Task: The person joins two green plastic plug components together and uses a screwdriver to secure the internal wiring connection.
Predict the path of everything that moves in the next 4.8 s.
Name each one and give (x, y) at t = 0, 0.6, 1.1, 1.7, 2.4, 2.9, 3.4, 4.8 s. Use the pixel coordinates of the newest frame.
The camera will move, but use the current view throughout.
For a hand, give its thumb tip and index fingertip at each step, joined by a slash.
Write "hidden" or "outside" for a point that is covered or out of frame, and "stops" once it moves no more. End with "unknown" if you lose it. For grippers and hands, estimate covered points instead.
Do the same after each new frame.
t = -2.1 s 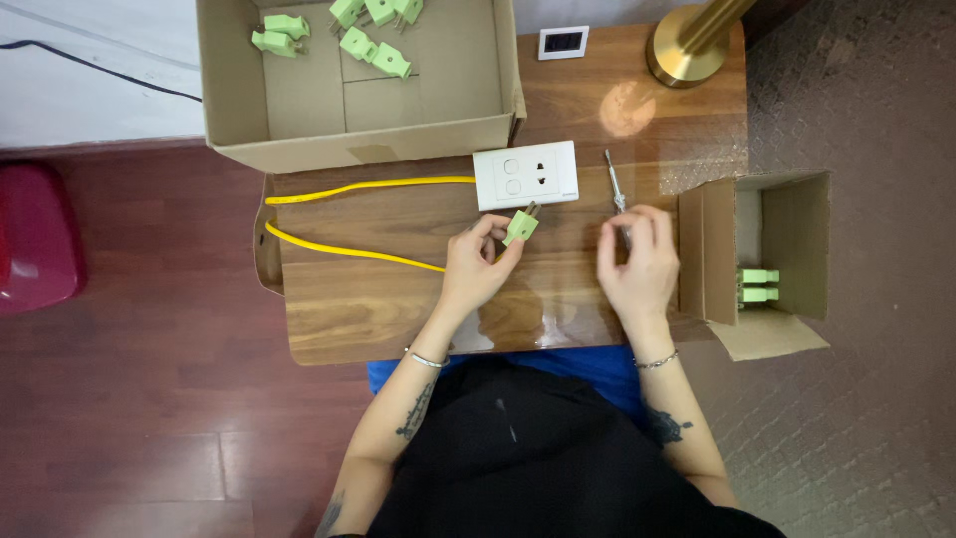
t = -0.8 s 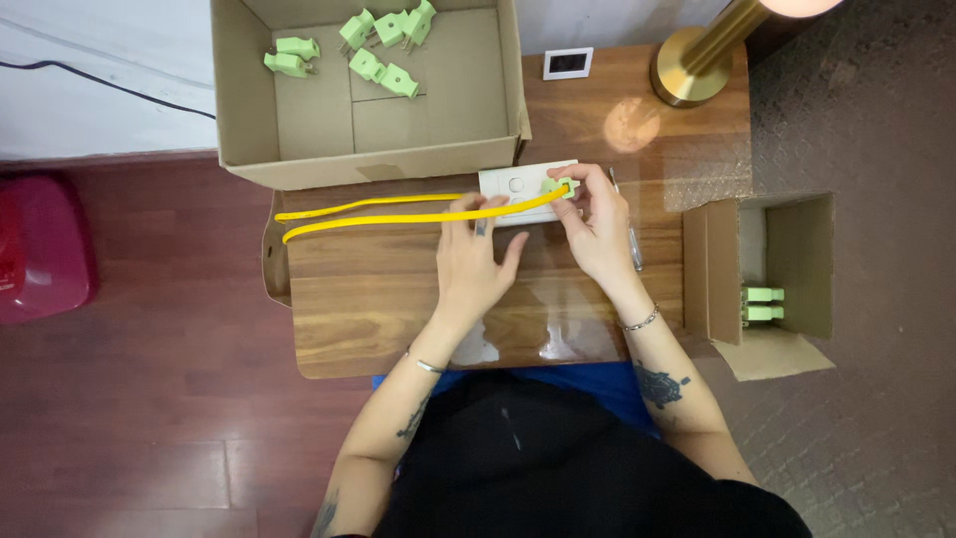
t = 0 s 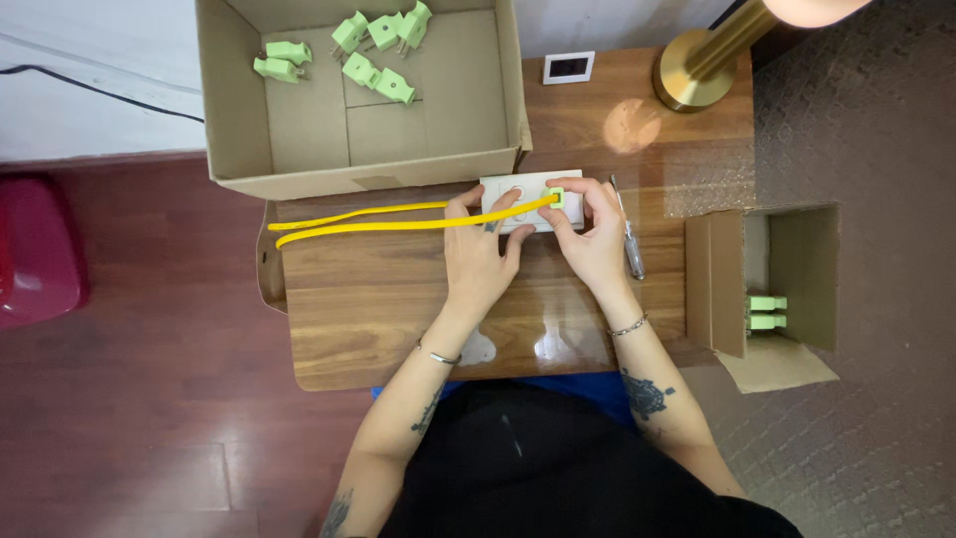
left hand: (530, 226)/(517, 193) (531, 226)/(518, 192) (531, 219)/(514, 193) (514, 209)/(514, 197) (509, 210)/(510, 198) (535, 223)/(519, 187) stops
right hand: (540, 209)/(553, 189) (537, 208)/(551, 188) (536, 206)/(551, 187) (537, 206)/(552, 187) (539, 206)/(553, 187) (539, 209)/(552, 186) (874, 449)/(852, 465) (679, 341)/(682, 324)

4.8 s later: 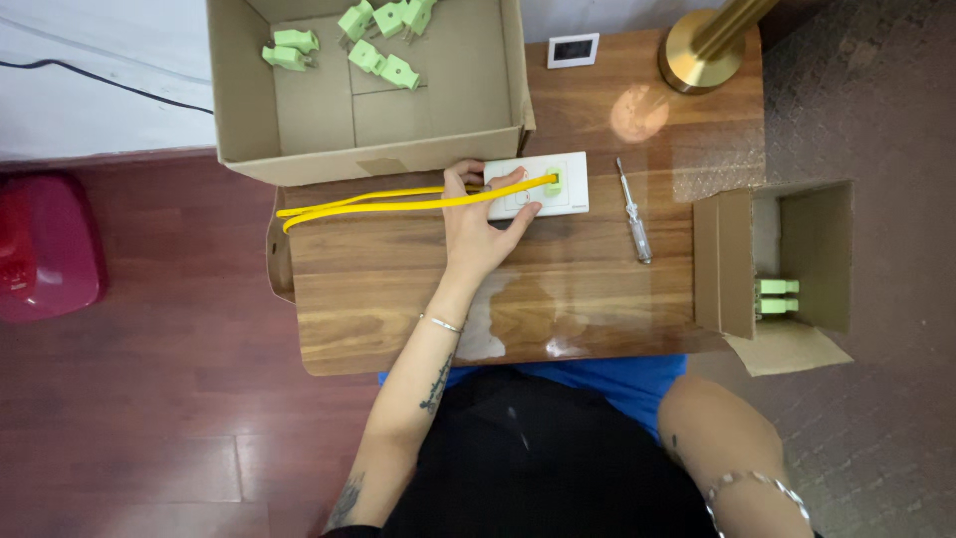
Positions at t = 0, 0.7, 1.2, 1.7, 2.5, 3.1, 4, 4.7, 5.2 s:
right hand: (675, 306)/(679, 290) (539, 189)/(543, 165) stops

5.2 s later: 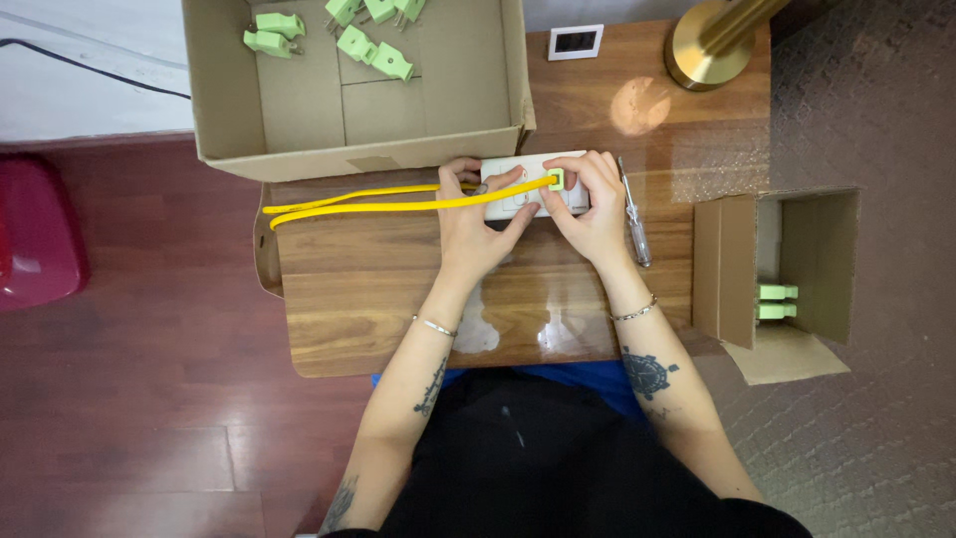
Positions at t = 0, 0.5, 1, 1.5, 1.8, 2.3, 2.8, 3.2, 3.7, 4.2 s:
right hand: (540, 186)/(546, 166) (539, 187)/(545, 166) (539, 186)/(545, 166) (540, 186)/(546, 165) (540, 186)/(546, 166) (538, 189)/(548, 166) (623, 491)/(582, 495) outside outside (537, 356)/(502, 358)

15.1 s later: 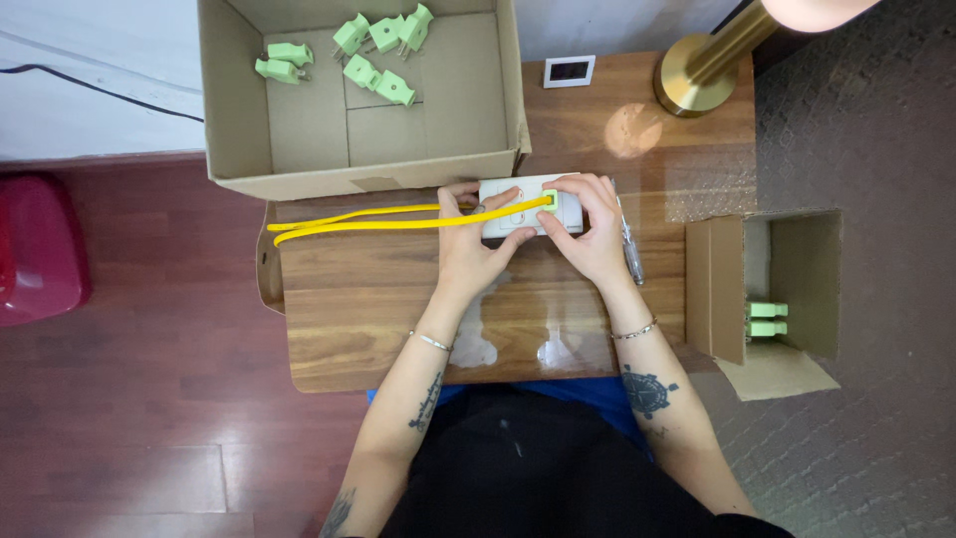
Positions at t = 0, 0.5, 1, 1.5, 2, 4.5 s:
right hand: (535, 211)/(544, 187) (535, 211)/(543, 185) (535, 211)/(543, 187) (535, 211)/(544, 186) (535, 210)/(543, 186) outside

